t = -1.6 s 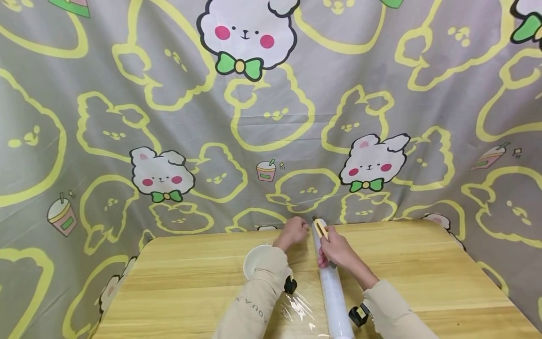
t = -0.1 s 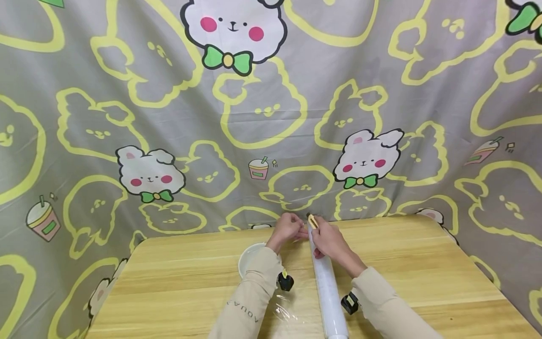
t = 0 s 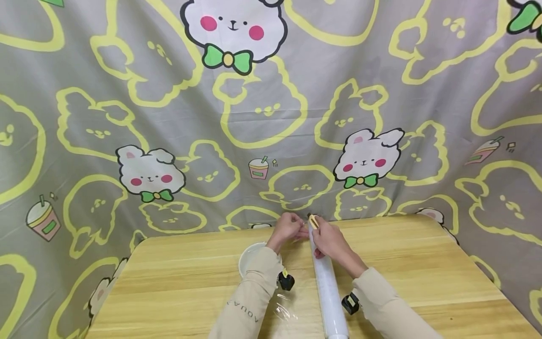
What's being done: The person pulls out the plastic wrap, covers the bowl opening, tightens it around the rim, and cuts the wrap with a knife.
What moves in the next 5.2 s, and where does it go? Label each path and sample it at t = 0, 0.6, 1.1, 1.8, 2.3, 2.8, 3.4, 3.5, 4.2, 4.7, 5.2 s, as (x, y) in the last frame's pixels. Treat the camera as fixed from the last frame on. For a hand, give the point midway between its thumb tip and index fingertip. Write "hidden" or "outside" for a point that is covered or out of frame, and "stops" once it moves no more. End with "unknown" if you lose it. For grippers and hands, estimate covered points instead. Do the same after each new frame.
yellow utility knife: (315, 224) (318, 229) (319, 232) (323, 239) (326, 241) (328, 247) (330, 256) (331, 257) (336, 270) (341, 282) (344, 291)
right hand: (317, 224) (319, 229) (320, 233) (323, 241) (325, 243) (326, 249) (329, 258) (330, 259) (335, 272) (339, 281) (341, 291)

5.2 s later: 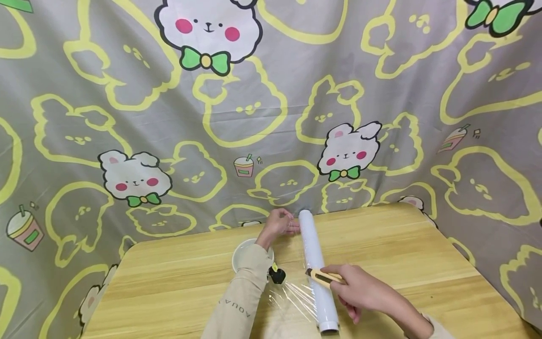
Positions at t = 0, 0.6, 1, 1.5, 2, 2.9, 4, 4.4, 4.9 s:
yellow utility knife: (329, 280) (333, 293) (335, 298) (338, 311) (341, 323) outside (340, 327) outside (359, 287)
clear plastic wrap sheet: (292, 275) (291, 275) (292, 275) (291, 274) (291, 274) (292, 273) (289, 271) (288, 271) (282, 268)
right hand: (326, 280) (331, 295) (329, 301) (334, 315) (340, 324) outside (335, 325) outside (358, 293)

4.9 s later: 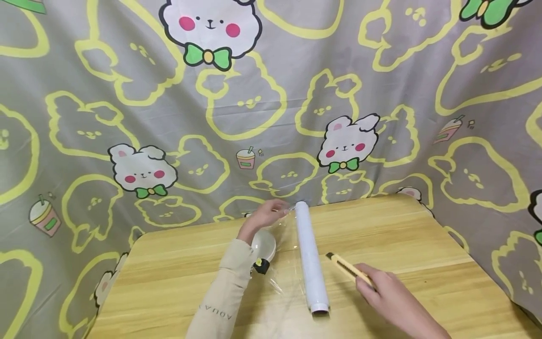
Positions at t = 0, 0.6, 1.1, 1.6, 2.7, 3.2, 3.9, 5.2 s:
yellow utility knife: (354, 271) (352, 240) (350, 230) (352, 229) (354, 239) (360, 244) stops
roll of plastic wrap: (311, 257) (311, 257) (311, 257) (311, 257) (311, 257) (308, 255) (317, 253) (354, 254)
white bowl: (262, 247) (262, 247) (252, 251) (253, 249) (250, 246) (251, 245) (251, 244) (248, 247)
clear plastic wrap sheet: (283, 256) (278, 256) (278, 256) (277, 256) (275, 256) (276, 256) (278, 257) (267, 262)
left hand: (286, 210) (261, 226) (249, 239) (246, 253) stops
right hand: (353, 277) (350, 238) (347, 228) (349, 227) (354, 231) (294, 256) (317, 259) (277, 286)

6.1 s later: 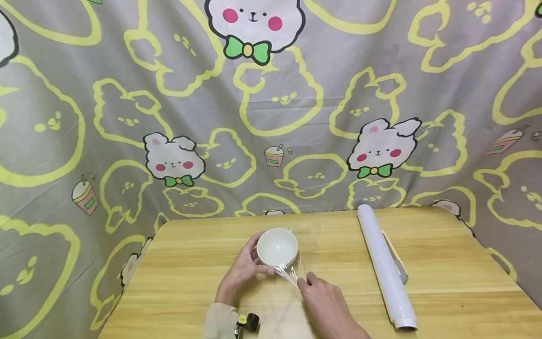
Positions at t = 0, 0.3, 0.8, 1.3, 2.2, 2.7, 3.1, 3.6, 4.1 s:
clear plastic wrap sheet: (290, 265) (292, 264) (293, 263) (295, 258) (298, 250) stops
right hand: (310, 292) (309, 293) (304, 290) (290, 279) (331, 232) (317, 242) (313, 242) (315, 238) (316, 233)

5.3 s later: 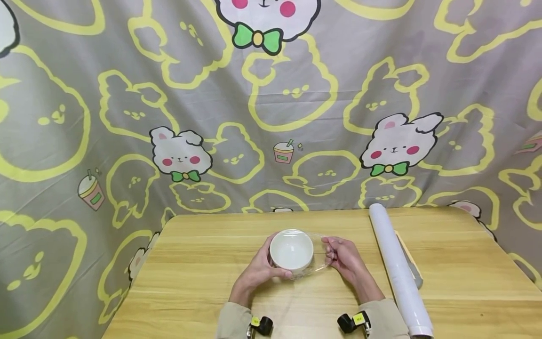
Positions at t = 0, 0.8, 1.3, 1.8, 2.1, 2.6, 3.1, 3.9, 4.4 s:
right hand: (328, 241) (334, 237) (315, 261) (312, 264) (312, 266) (330, 246) (325, 244) (331, 242) (332, 242)

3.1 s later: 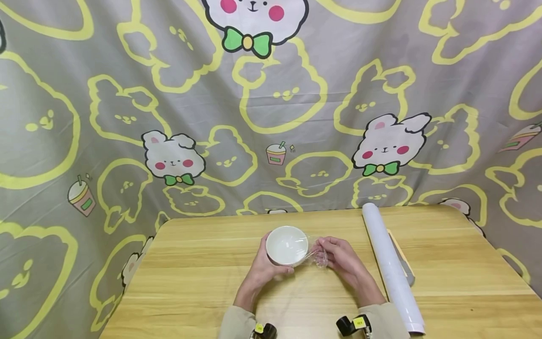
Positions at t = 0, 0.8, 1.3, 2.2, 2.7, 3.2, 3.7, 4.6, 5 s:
right hand: (318, 244) (324, 242) (326, 242) (324, 247) (309, 268) (308, 270) (315, 276) (319, 251) (311, 260)

